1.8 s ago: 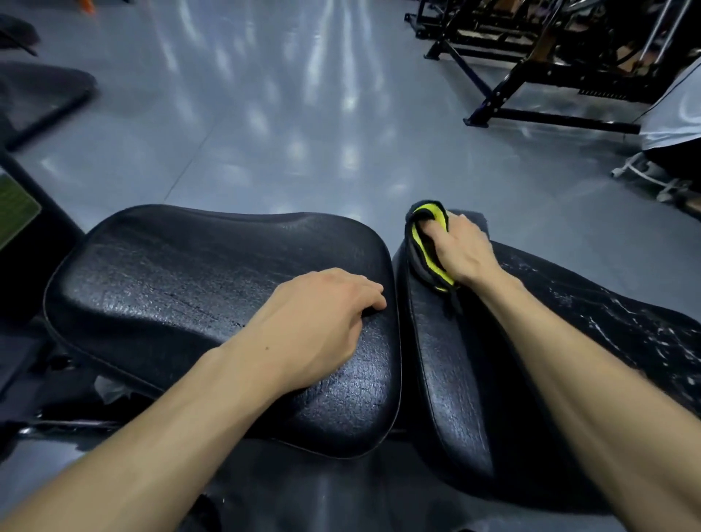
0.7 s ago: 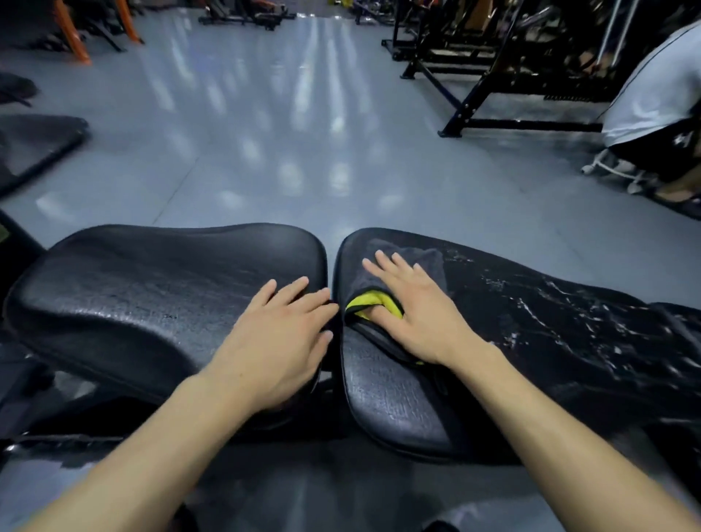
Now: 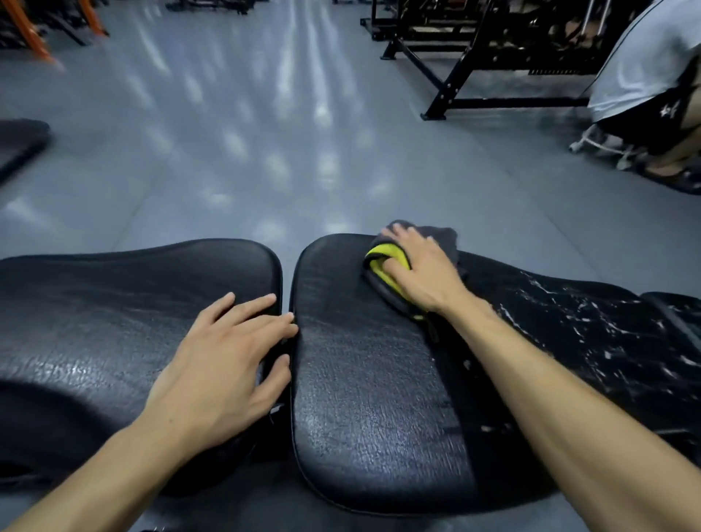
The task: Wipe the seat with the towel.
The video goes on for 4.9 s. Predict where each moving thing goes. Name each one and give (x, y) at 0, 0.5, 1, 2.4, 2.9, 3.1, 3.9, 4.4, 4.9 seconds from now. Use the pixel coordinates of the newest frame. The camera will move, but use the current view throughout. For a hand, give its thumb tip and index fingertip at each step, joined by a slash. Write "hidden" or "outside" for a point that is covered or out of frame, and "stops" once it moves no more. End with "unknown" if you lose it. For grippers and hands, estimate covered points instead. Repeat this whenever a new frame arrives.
gray and yellow towel: (405, 267) (351, 259) (342, 284) (528, 482) (584, 449) (509, 450) (469, 451) (469, 394) (480, 349)
left hand: (284, 359)/(292, 338) (284, 359)/(292, 336) (282, 357)/(292, 335) (305, 393)/(309, 339) (422, 372)/(427, 320) (417, 359)/(413, 312) (358, 390)/(352, 340) (371, 342)/(377, 311) (400, 324)/(403, 306)
right hand: (385, 262)/(381, 234) (325, 250)/(327, 226) (315, 273)/(316, 262) (494, 468)/(505, 409) (576, 426)/(571, 388) (478, 448)/(462, 383) (446, 488)/(436, 395) (443, 419)/(438, 343) (471, 368)/(448, 311)

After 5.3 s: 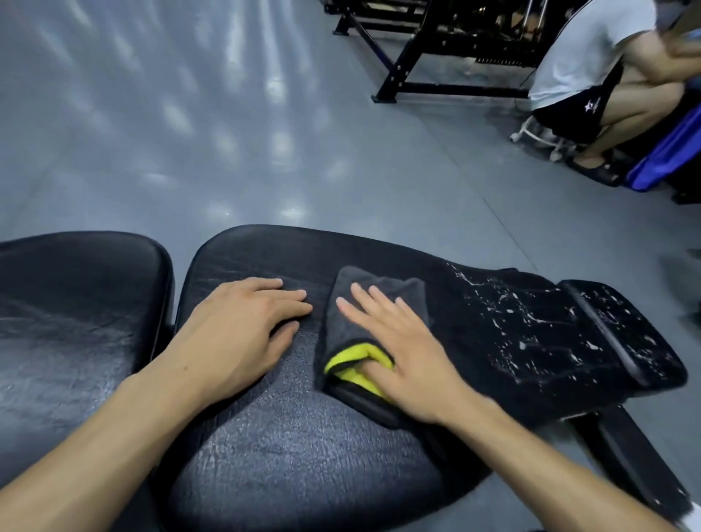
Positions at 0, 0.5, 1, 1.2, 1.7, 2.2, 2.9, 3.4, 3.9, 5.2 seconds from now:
gray and yellow towel: (372, 340) (353, 335) (411, 391) (452, 335) (517, 389) (536, 410) (554, 399) (546, 369) (517, 329) (465, 333)
left hand: (297, 322)/(308, 312) (248, 305)/(281, 281) (300, 321)/(329, 305) (321, 334)/(352, 318) (346, 362)/(376, 344) (396, 392)/(414, 368) (396, 388)/(411, 367) (439, 390)/(417, 359) (432, 377)/(417, 350) (427, 375)/(403, 336)
right hand: (358, 362)/(339, 302) (339, 360)/(318, 299) (403, 424)/(377, 350) (425, 342)/(430, 293) (492, 395)/(496, 344) (509, 418)/(518, 366) (550, 398)/(554, 351) (533, 350)/(545, 317) (512, 324)/(500, 282) (458, 348)/(431, 297)

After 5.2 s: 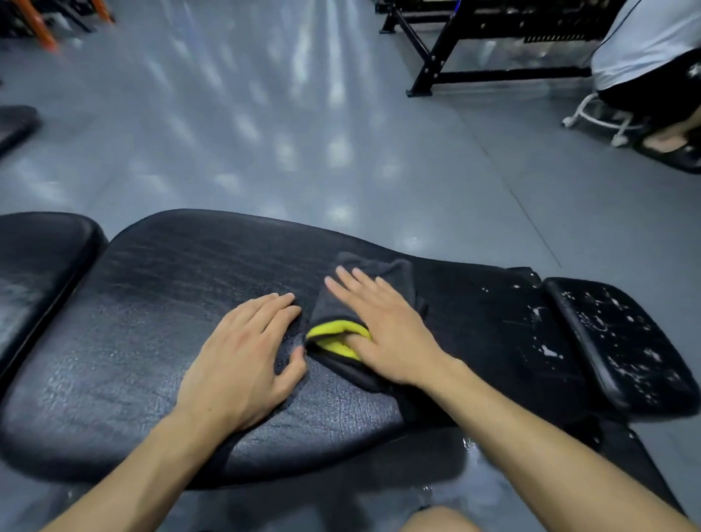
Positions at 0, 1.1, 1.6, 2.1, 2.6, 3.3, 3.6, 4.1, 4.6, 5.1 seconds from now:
gray and yellow towel: (361, 318) (493, 290) (491, 282) (506, 287) (490, 300) (532, 395) (538, 340) (540, 365) (538, 377) (552, 392)
left hand: (298, 354)/(292, 315) (377, 319)/(377, 296) (379, 318)/(379, 294) (380, 320)/(378, 298) (362, 320)/(377, 299) (373, 320)/(376, 300) (378, 320)/(381, 302) (377, 320)/(380, 303) (373, 320)/(381, 303) (371, 323)/(382, 306)
right hand: (347, 332)/(331, 279) (482, 282)/(484, 252) (481, 275)/(479, 250) (502, 269)/(505, 262) (480, 300)/(479, 261) (515, 419)/(521, 355) (524, 332)/(537, 299) (513, 356)/(537, 320) (526, 376)/(541, 338) (532, 398)/(565, 359)

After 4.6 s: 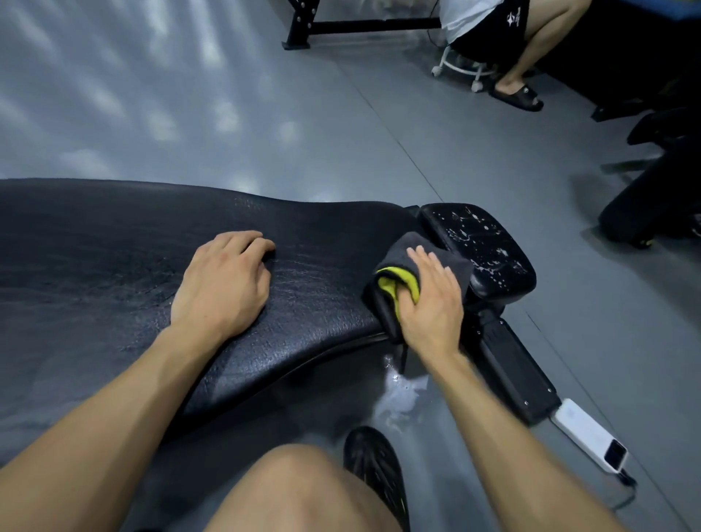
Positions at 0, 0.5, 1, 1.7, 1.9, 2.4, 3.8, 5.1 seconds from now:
gray and yellow towel: (414, 285) (427, 295) (425, 276) (428, 283) (441, 302) (563, 332) (513, 260) (468, 230)
left hand: (257, 266)/(265, 250) (256, 270)/(266, 253) (261, 266)/(267, 251) (269, 270)/(272, 252) (268, 271)/(270, 253) (375, 271)/(384, 259) (421, 265)/(418, 246) (419, 265)/(417, 246)
right hand: (403, 286)/(414, 253) (413, 305)/(433, 265) (420, 273)/(421, 241) (432, 280)/(445, 247) (446, 312)/(454, 271) (579, 309)/(554, 316) (489, 269)/(495, 236) (441, 238)/(459, 201)

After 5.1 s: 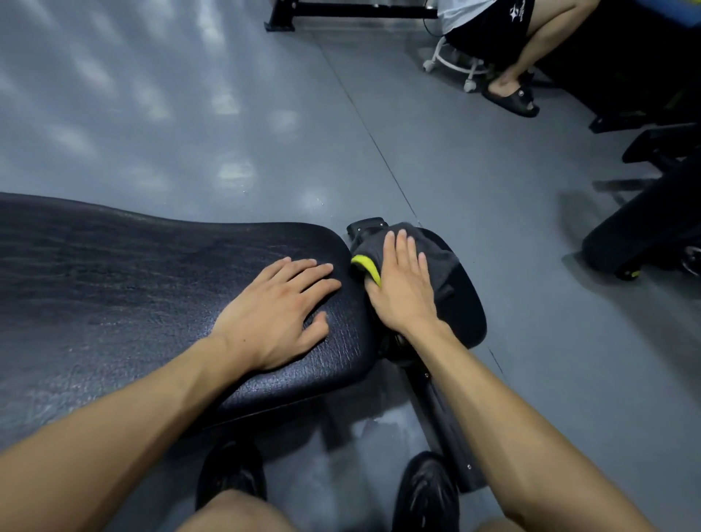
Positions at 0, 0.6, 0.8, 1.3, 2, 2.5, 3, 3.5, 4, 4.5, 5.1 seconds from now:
gray and yellow towel: (405, 265) (412, 291) (423, 311) (401, 275) (414, 272) (444, 262) (469, 344) (425, 350) (416, 344) (431, 342) (477, 323)
right hand: (371, 274)/(397, 229) (386, 309)/(405, 257) (399, 339)/(407, 280) (393, 313)/(379, 254) (402, 293)/(390, 242) (445, 245)/(458, 255) (480, 323)/(485, 332) (453, 330)/(434, 342) (436, 321)/(424, 346) (451, 324)/(454, 350) (466, 298)/(469, 306)

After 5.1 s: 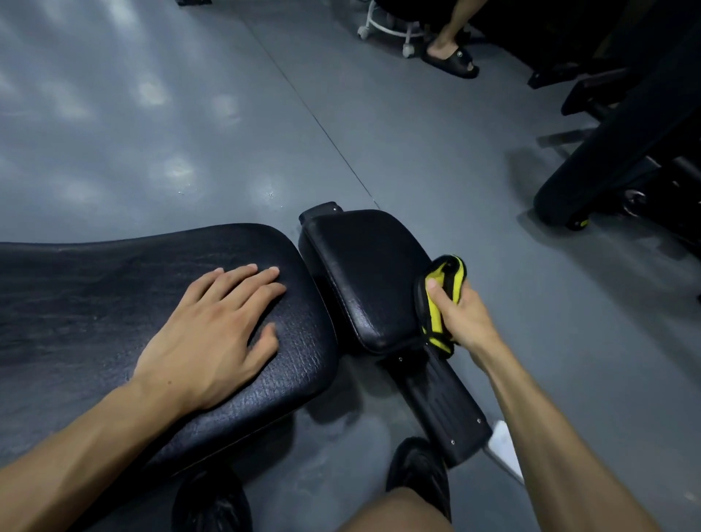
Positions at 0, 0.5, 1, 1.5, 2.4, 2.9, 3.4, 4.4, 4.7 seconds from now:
gray and yellow towel: (440, 302) (381, 211) (302, 230) (311, 231) (314, 240) (340, 296) (315, 243) (396, 396) (370, 314)
left hand: (272, 326)/(277, 293) (272, 324)/(278, 288) (272, 325)/(278, 290) (271, 326)/(279, 290) (270, 326)/(278, 290) (270, 324)/(279, 288) (269, 325)/(278, 289) (193, 416)/(228, 371) (87, 447)/(127, 372)
right hand: (427, 278)/(431, 285) (363, 198)/(374, 215) (281, 223)/(301, 229) (296, 233)/(297, 230) (314, 258)/(313, 263) (349, 314)/(344, 309) (325, 258)/(316, 255) (412, 403)/(404, 405) (370, 281)/(373, 290)

